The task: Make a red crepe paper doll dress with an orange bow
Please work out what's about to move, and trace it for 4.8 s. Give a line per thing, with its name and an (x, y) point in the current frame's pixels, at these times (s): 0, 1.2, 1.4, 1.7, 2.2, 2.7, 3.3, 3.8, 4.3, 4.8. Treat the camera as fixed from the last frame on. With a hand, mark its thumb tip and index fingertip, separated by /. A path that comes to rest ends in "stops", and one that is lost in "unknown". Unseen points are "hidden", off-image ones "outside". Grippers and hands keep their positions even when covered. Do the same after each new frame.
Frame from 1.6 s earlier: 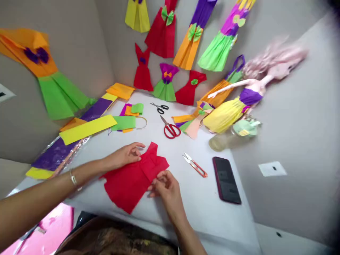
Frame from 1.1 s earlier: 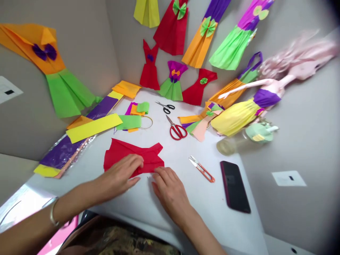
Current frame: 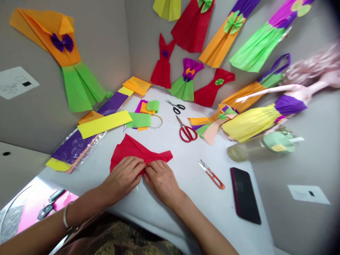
red crepe paper dress: (140, 153) (144, 154) (145, 154) (146, 156) (148, 157) (148, 158) (148, 156) (146, 156) (142, 155) (140, 154)
left hand: (139, 172)/(145, 167) (144, 162)/(142, 164) (144, 162)/(141, 164) (145, 162)/(141, 164) (146, 163)/(142, 164) (145, 162)/(141, 164) (145, 162)/(141, 163) (144, 157)/(142, 155) (134, 180)/(142, 164) (122, 161)/(116, 163)
right hand: (145, 173)/(145, 172) (152, 164)/(154, 168) (156, 172)/(159, 164) (172, 180)/(172, 166) (168, 168)/(169, 172) (169, 164)/(171, 167) (146, 182)/(143, 172) (145, 180)/(143, 171) (148, 177)/(146, 177) (148, 174)/(144, 174)

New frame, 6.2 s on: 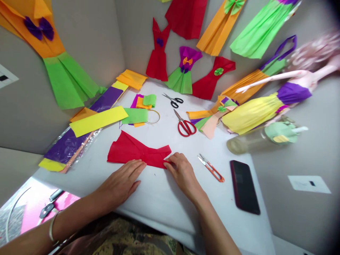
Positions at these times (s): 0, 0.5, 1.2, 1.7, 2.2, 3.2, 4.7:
left hand: (139, 179)/(147, 165) (147, 180)/(159, 168) (139, 168)/(145, 161) (137, 163)/(138, 162) (118, 165)/(118, 166) (119, 169)/(116, 172) (143, 200)/(141, 169)
right hand: (166, 164)/(165, 166) (165, 161)/(168, 165) (153, 162)/(151, 165) (151, 159)/(151, 162) (152, 157)/(152, 163) (146, 156)/(150, 161) (146, 156)/(149, 160)

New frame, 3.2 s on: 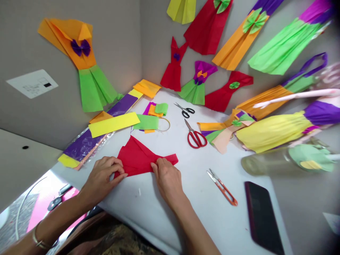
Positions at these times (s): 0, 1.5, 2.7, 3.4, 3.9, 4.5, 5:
left hand: (126, 173)/(123, 176) (145, 210)/(148, 177) (139, 217)/(141, 180) (127, 212)/(130, 182) (144, 207)/(149, 174) (147, 186)/(153, 167) (148, 186)/(153, 166)
right hand: (154, 164)/(157, 170) (153, 163)/(156, 168) (151, 167)/(156, 169) (150, 167)/(156, 168) (164, 163)/(164, 171) (161, 170)/(162, 166) (162, 168)/(161, 170)

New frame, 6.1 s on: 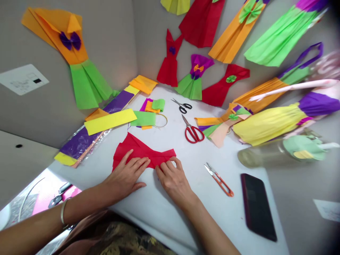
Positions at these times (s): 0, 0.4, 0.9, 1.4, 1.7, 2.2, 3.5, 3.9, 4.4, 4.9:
right hand: (161, 170)/(158, 172) (161, 170)/(157, 171) (169, 177)/(168, 171) (170, 170)/(168, 169) (173, 171)/(170, 174) (175, 177)/(168, 175) (170, 172)/(171, 172) (177, 171)/(173, 172) (144, 201)/(152, 168) (157, 204)/(165, 172)

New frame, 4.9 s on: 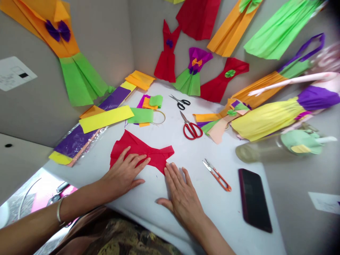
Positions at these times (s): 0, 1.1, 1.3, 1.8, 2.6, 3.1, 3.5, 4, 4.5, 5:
red crepe paper dress: (142, 151) (148, 151) (148, 151) (160, 141) (195, 104) (196, 93) (194, 89) (194, 89) (194, 91) (196, 89)
left hand: (143, 177)/(150, 160) (143, 162)/(150, 158) (143, 159)/(148, 159) (164, 129)/(165, 126) (199, 89)/(195, 93) (199, 86)/(190, 95) (195, 82)/(189, 92) (197, 83)/(192, 89) (193, 85)/(188, 93) (196, 82)/(187, 91)
right hand: (156, 200)/(164, 169) (180, 178)/(178, 169) (183, 178)/(180, 170) (204, 149)/(194, 141) (207, 89)/(201, 95) (208, 86)/(200, 95) (204, 84)/(198, 93) (202, 83)/(198, 97) (202, 82)/(197, 95) (203, 84)/(201, 100)

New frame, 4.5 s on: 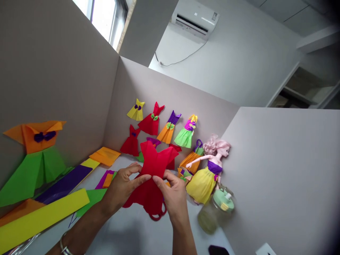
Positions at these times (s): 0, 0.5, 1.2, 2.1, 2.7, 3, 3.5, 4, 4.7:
red crepe paper dress: (151, 179) (152, 178) (151, 178) (148, 195) (150, 181) (151, 179) (151, 178) (151, 188) (159, 218)
left hand: (150, 176)/(148, 180) (151, 176)/(146, 179) (152, 178)/(147, 180) (146, 181)/(150, 177) (151, 176)/(150, 172) (149, 174)/(147, 175) (149, 175)/(148, 176) (148, 182)/(143, 166) (147, 222)/(151, 217)
right hand: (154, 175)/(153, 181) (155, 176)/(156, 185) (155, 176)/(155, 184) (160, 182)/(153, 182) (155, 178)/(154, 180) (157, 175)/(155, 179) (157, 175)/(158, 185) (159, 185)/(156, 187) (162, 228)/(159, 223)

